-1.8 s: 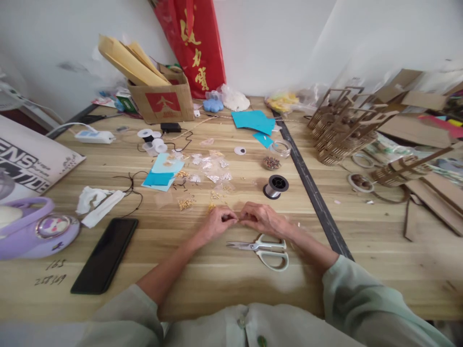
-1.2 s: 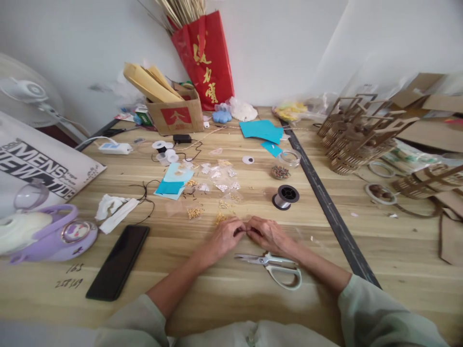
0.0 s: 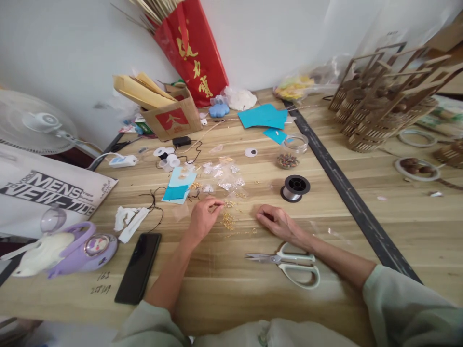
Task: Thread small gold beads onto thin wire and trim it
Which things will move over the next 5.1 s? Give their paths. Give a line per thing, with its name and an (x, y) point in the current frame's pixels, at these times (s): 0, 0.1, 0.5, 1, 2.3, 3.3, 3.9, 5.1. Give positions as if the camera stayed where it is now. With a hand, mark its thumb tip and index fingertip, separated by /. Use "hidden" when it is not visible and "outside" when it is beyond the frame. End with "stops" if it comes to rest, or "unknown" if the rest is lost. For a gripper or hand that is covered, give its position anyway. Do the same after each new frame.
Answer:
thin wire with small gold beads: (255, 214) (256, 214) (256, 214) (256, 216) (256, 224) (256, 222) stops
left hand: (223, 205)/(225, 206) (228, 207)/(230, 208) (239, 208)/(238, 212) (241, 210)/(242, 212) (254, 226)/(257, 226) (254, 224)/(256, 227) (254, 224)/(256, 226) (255, 236)/(255, 229)
right hand: (258, 216)/(262, 223) (258, 215)/(263, 223) (259, 216)/(261, 222) (259, 218)/(261, 222) (259, 227)/(259, 227) (257, 225)/(260, 224) (257, 224)/(260, 225) (264, 220)/(263, 222)

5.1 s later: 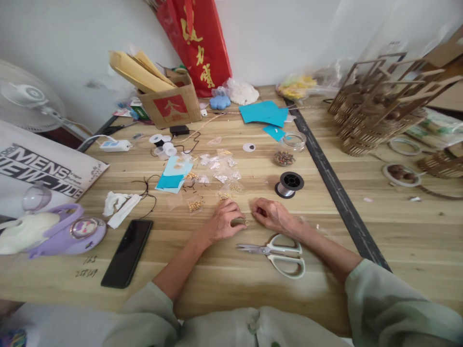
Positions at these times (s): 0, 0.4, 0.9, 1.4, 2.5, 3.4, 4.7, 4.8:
left hand: (247, 227)/(247, 221) (248, 226)/(248, 223) (247, 224)/(247, 222) (239, 210)/(240, 212) (230, 203)/(232, 204) (237, 204)/(238, 207) (242, 204)/(241, 206) (243, 205)/(242, 207)
right hand: (257, 213)/(255, 215) (256, 213)/(256, 215) (256, 212)/(255, 214) (258, 211)/(256, 212) (257, 210)/(256, 212) (258, 210)/(256, 212) (252, 213)/(249, 211) (250, 213)/(247, 210)

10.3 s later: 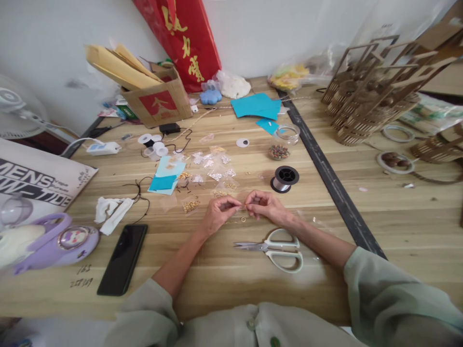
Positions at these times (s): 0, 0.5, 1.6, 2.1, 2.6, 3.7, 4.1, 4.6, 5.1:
left hand: (242, 210)/(241, 207) (243, 210)/(240, 208) (244, 211)/(242, 210) (243, 210)/(242, 209) (242, 210)/(242, 208) (242, 209)/(241, 210) (238, 206)/(238, 207) (229, 223)/(229, 226) (228, 223)/(227, 227)

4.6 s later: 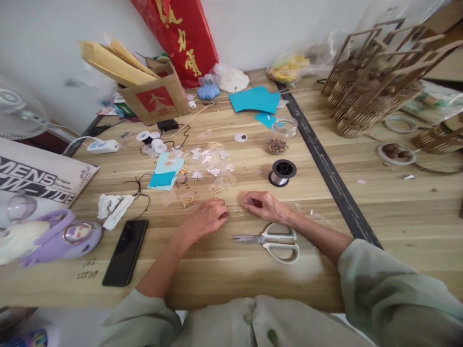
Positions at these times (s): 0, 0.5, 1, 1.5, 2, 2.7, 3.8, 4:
left hand: (227, 217)/(226, 220) (226, 217)/(225, 221) (228, 214)/(231, 217) (216, 221)/(215, 222) (207, 225)/(206, 231) (220, 213)/(220, 217) (214, 211)/(214, 212) (213, 206)/(214, 209)

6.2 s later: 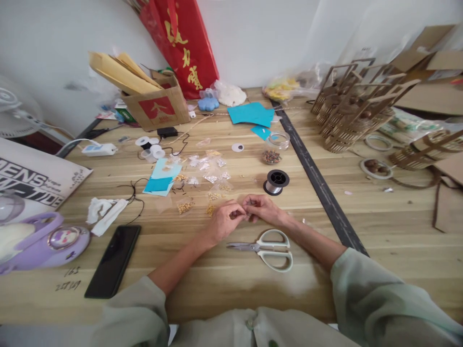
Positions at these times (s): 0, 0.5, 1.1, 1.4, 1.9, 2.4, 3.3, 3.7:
left hand: (244, 216)/(245, 217) (241, 218)/(241, 219) (240, 220)/(242, 220) (239, 221)/(242, 224) (235, 225)/(239, 222) (230, 223)/(231, 224) (233, 227)/(237, 225) (225, 235)/(230, 228)

